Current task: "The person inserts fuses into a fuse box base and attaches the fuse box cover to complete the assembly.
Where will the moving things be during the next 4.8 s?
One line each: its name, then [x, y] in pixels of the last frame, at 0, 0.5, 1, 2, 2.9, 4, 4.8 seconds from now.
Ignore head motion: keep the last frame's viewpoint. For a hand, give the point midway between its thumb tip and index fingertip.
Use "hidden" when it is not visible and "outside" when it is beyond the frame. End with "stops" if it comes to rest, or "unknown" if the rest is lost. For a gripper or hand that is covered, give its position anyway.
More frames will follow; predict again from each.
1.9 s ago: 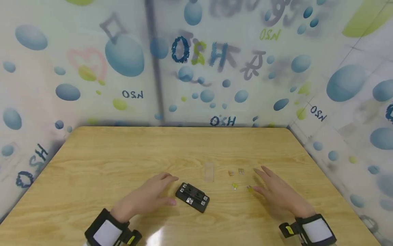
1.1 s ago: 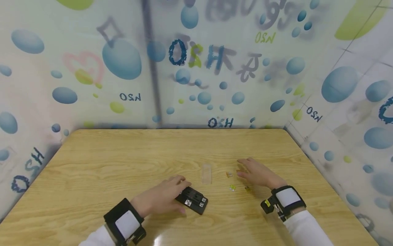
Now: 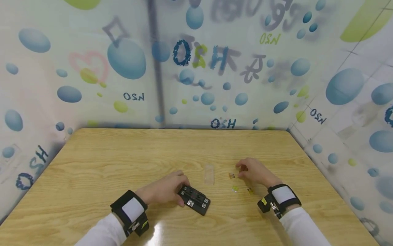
small brown blade fuse: hidden hidden hidden [222, 157] [197, 169] hidden hidden
right hand: [234, 171] [238, 174] [238, 174] [216, 159] [194, 168] [188, 183] [184, 188]

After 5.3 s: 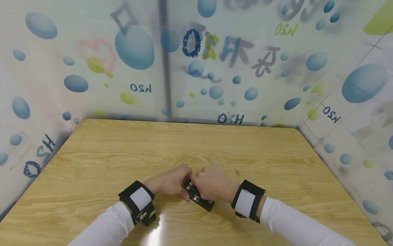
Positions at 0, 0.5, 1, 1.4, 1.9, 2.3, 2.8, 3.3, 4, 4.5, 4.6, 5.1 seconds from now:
right hand: [193, 185] [192, 184] [192, 185] [194, 185] [197, 191] [197, 191] [196, 189] [196, 189] [197, 187] [205, 175] [206, 175] [216, 164]

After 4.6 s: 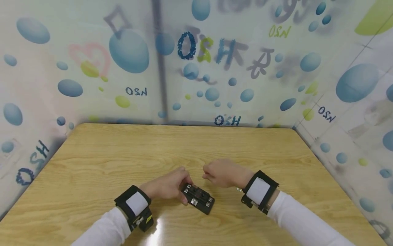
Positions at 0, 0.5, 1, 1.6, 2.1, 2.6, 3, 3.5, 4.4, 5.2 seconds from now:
small brown blade fuse: [237, 174] [237, 174] [237, 174] [237, 174] [237, 174] hidden hidden hidden [236, 172] [233, 163]
right hand: [204, 177] [213, 166] [221, 161] [228, 162] [228, 168] [230, 175] [231, 174] [232, 174] [232, 175] [229, 165]

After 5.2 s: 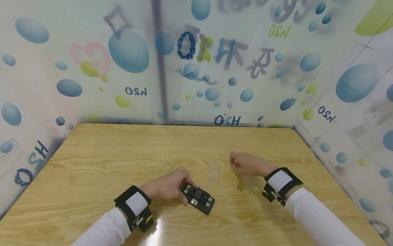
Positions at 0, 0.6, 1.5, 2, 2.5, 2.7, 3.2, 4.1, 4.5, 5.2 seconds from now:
small brown blade fuse: [233, 163] [228, 166] [218, 171] [209, 170] [201, 179] [200, 184] [200, 190] [201, 190] [202, 191] hidden
right hand: [229, 165] [230, 171] [219, 170] [211, 170] [205, 179] [202, 183] [201, 190] [199, 192] [204, 194] [205, 195]

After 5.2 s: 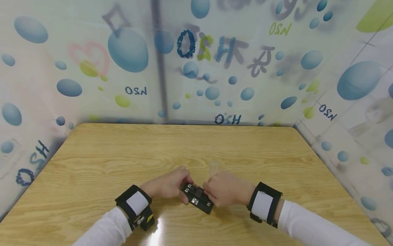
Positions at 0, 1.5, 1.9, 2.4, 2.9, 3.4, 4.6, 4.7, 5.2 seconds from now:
right hand: [206, 194] [206, 200] [207, 197] [205, 200] [205, 200] [206, 197] [224, 175] [226, 174] [235, 178]

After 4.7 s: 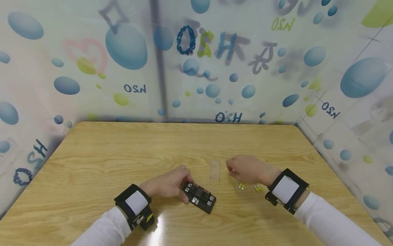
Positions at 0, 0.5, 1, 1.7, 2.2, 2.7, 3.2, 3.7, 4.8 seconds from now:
small yellow blade fuse: [241, 187] [241, 187] [241, 187] [241, 186] [241, 186] [241, 183] [242, 181] hidden [233, 172]
right hand: [227, 174] [236, 177] [238, 183] [239, 188] [239, 187] [238, 184] [239, 182] [239, 177] [233, 172]

